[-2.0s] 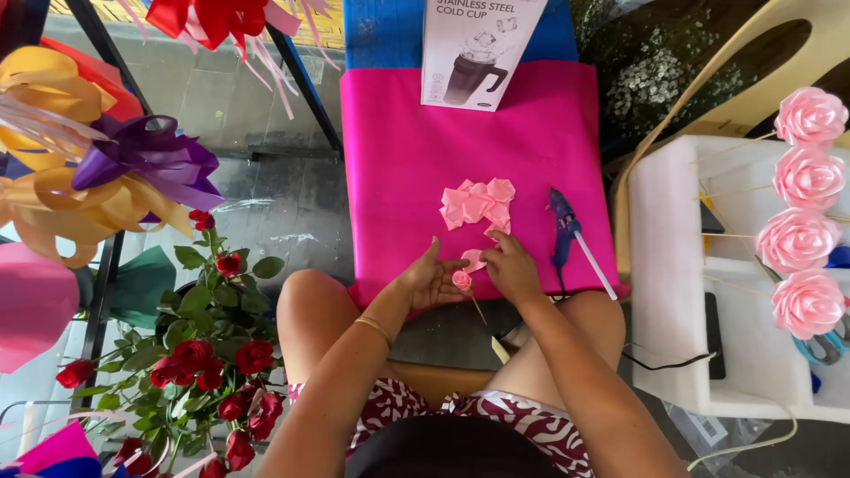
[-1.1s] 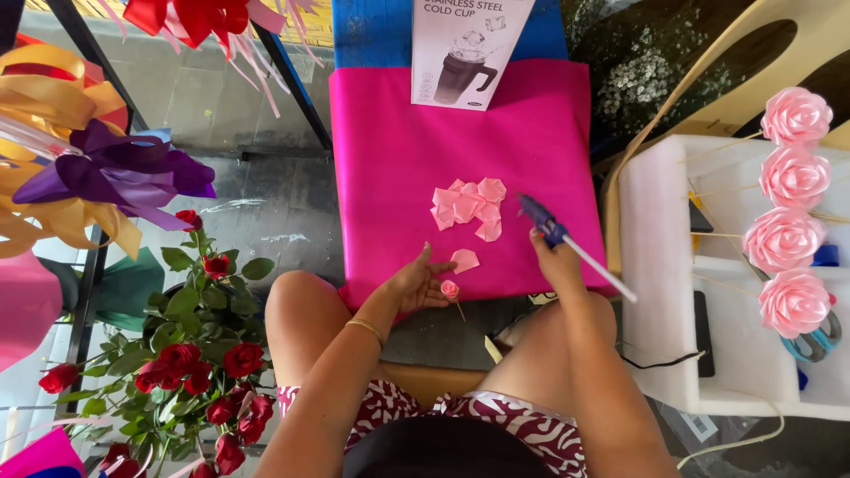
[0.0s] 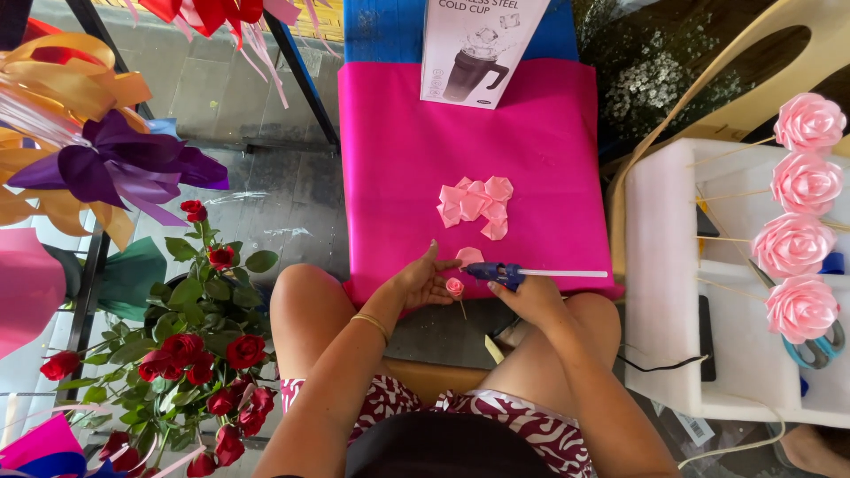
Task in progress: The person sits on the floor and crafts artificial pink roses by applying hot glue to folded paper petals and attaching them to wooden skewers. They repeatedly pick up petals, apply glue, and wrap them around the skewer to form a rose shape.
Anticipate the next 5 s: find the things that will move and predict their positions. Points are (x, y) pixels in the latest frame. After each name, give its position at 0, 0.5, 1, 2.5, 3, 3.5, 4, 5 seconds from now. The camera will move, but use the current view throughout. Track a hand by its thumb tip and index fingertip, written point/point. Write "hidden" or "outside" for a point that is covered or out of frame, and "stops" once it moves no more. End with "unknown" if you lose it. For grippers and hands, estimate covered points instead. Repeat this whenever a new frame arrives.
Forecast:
blue hot glue gun: (501, 274) (512, 270) (523, 269) (563, 216) stops
pink rose on a wooden skewer: (454, 287) (454, 286) (454, 287) (455, 288) (455, 287) (441, 292) (484, 329) (507, 398)
folded pink petal: (469, 256) (469, 256) (469, 256) (467, 258) (467, 259) (497, 247) (565, 310) (532, 393)
left hand: (431, 239)/(460, 262) (432, 239)/(460, 262) (431, 239)/(460, 262) (434, 241)/(460, 261) (439, 240)/(460, 261) (443, 287)/(449, 276) (485, 348)/(497, 304) (508, 423)/(521, 301)
right hand: (490, 290)/(505, 283) (506, 287)/(518, 280) (515, 281)/(528, 273) (475, 256)/(472, 241) (474, 254)/(474, 250) (507, 250)/(506, 246) (570, 316)/(597, 322) (549, 401)/(577, 405)

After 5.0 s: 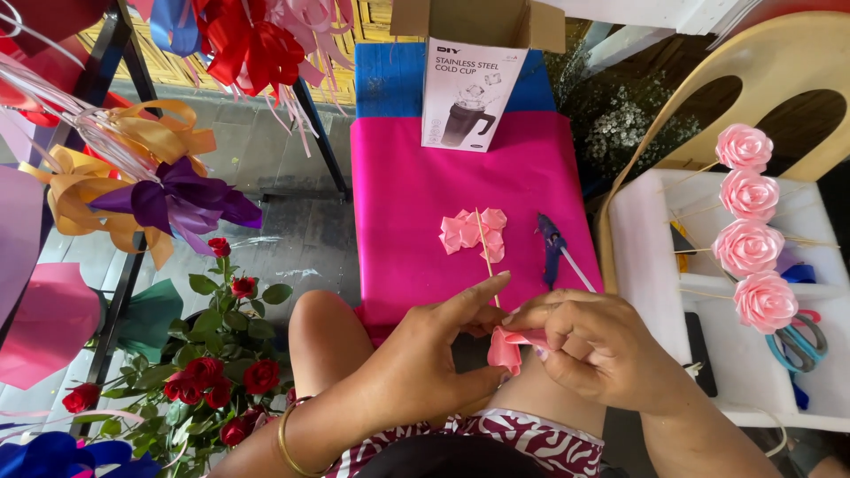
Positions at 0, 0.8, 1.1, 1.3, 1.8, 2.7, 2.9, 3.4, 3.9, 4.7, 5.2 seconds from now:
pink rose on a wooden skewer: (503, 353) (490, 314) (487, 298) (487, 290) (491, 280) (517, 299) (522, 304) (536, 321) (525, 347) (530, 358) (531, 352)
folded pink petal: (521, 339) (517, 304) (511, 293) (509, 289) (507, 282) hidden hidden hidden hidden hidden hidden
left hand: (506, 375)/(509, 276) (494, 320)/(498, 300) (492, 302)/(493, 289) (496, 294)/(494, 281) (493, 281)/(493, 282) (520, 301)/(491, 273) (519, 302)/(492, 266) (502, 333)/(502, 311) (488, 343)/(491, 322) (507, 368)/(505, 366) (509, 361)/(492, 373)
right hand: (536, 349)/(559, 353) (540, 306)/(524, 293) (528, 302)/(515, 305) (522, 301)/(509, 309) (519, 302)/(510, 297) (500, 318)/(508, 298) (503, 325)/(510, 318) (511, 339)/(514, 340) (503, 364)/(500, 360) (509, 377)/(507, 374) (510, 371)/(503, 362)

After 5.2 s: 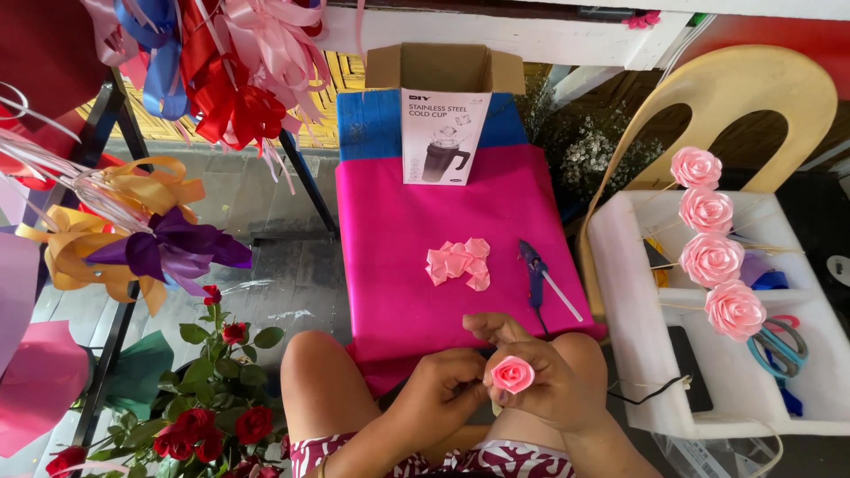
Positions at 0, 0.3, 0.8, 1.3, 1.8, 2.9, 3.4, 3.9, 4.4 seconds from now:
pink rose on a wooden skewer: (513, 374) (491, 330) (481, 331) (479, 347) (494, 339) (461, 374) (466, 366) (409, 355) (433, 368)
left hand: (494, 385)/(478, 399) (490, 355)/(489, 354) (494, 359)/(486, 353) (495, 370)/(490, 363) (460, 368)/(483, 308) (441, 348)/(465, 332) (432, 339)/(464, 337) (370, 321)/(416, 334) (400, 330)/(438, 352)
right hand: (492, 394)/(486, 386) (496, 368)/(487, 316) (475, 363)/(493, 380) (472, 370)/(497, 384) (478, 359)/(507, 376) (476, 361)/(467, 350) (471, 364)/(465, 357) (478, 359)/(475, 355) (470, 273)/(475, 265)

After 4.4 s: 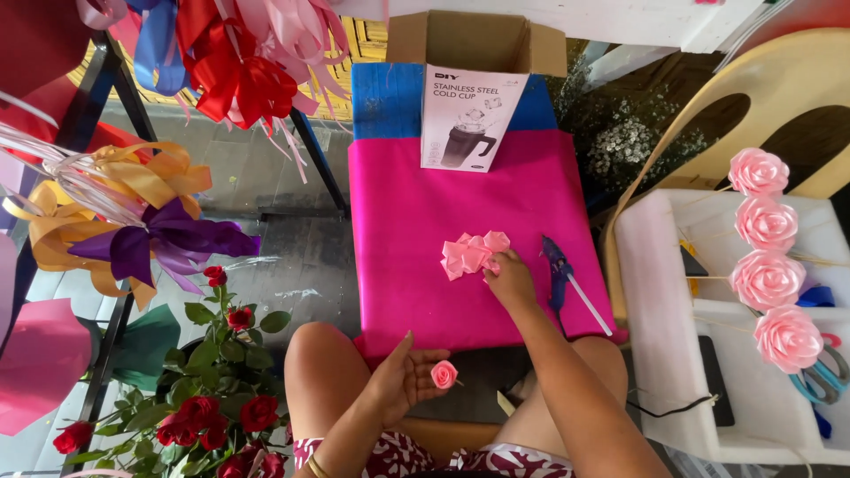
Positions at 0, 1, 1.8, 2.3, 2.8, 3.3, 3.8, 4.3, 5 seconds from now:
blue hot glue gun: (556, 259) (556, 259) (556, 268) (518, 317) (495, 329) (495, 328) (505, 326) (513, 324) (553, 258)
pink rose on a wooden skewer: (444, 374) (450, 341) (457, 354) stops
folded pink petal: (491, 266) (468, 315) stops
left hand: (411, 333)/(449, 357) (413, 293)/(457, 313) (426, 299)/(459, 319) (431, 302)/(459, 318) stops
right hand: (486, 270)/(491, 261) (477, 314)/(477, 309) (543, 285)/(570, 287) (513, 331)/(524, 338) (491, 345)/(511, 350) (494, 343)/(508, 340) (504, 339)/(524, 345) (511, 334)/(532, 345) (543, 286)/(566, 288)

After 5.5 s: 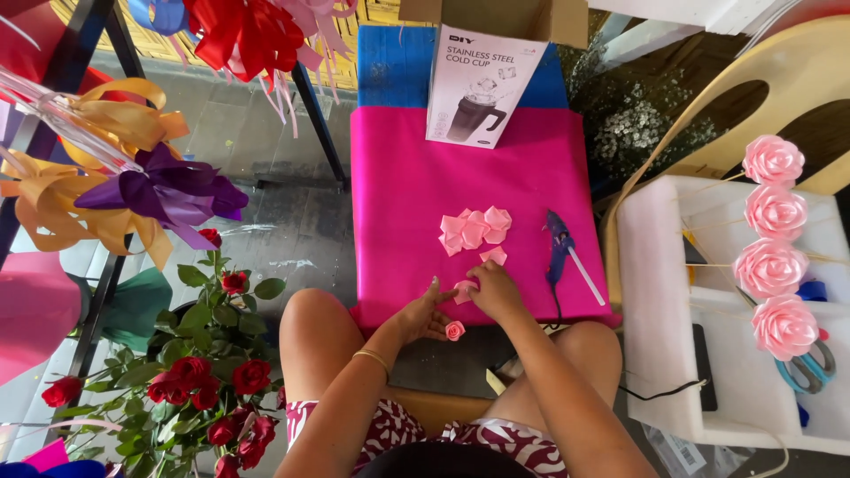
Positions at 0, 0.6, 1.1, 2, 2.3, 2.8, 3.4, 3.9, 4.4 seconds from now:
pink rose on a wooden skewer: (454, 331) (447, 317) (493, 346) (507, 387) (494, 361) (478, 326) (486, 318) (494, 316) (498, 326)
folded pink petal: (465, 291) (524, 272) (555, 331) (525, 380) (525, 356) (516, 316) (517, 321) (510, 320) hidden
left hand: (434, 275)/(457, 290) (448, 318)/(457, 306) (493, 366)/(499, 325) (505, 406)/(506, 322) (498, 370)/(509, 325) (487, 329)/(491, 314) (492, 319)/(493, 311) (496, 314)/(489, 315) (505, 328)/(493, 331)
right hand: (469, 289)/(468, 276) (530, 279)/(534, 276) (561, 345)/(591, 358) (539, 391)/(572, 402) (530, 387)/(518, 338) (548, 327)/(529, 317) (526, 341)/(523, 340) (516, 337)/(513, 333) (509, 339)/(529, 327)

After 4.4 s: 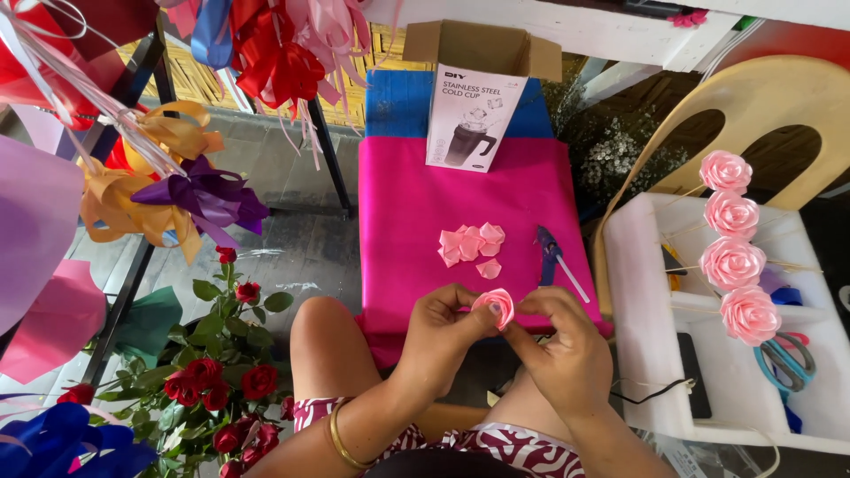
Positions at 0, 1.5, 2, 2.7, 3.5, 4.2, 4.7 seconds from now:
pink rose on a wooden skewer: (493, 309) (537, 384) (526, 370) (512, 365) (486, 346) (489, 362) (482, 369)
left hand: (498, 310)/(488, 313) (431, 387)/(427, 399) (400, 415)/(384, 383) (502, 374)/(509, 382) (484, 361)/(469, 381) (495, 407)/(495, 399) (454, 343)/(491, 349)
right hand: (503, 321)/(520, 311) (516, 392)/(516, 387) (506, 377)/(503, 368) (491, 394)/(492, 392) (488, 416)/(487, 329) (475, 378)/(481, 392) (473, 374)/(466, 358)

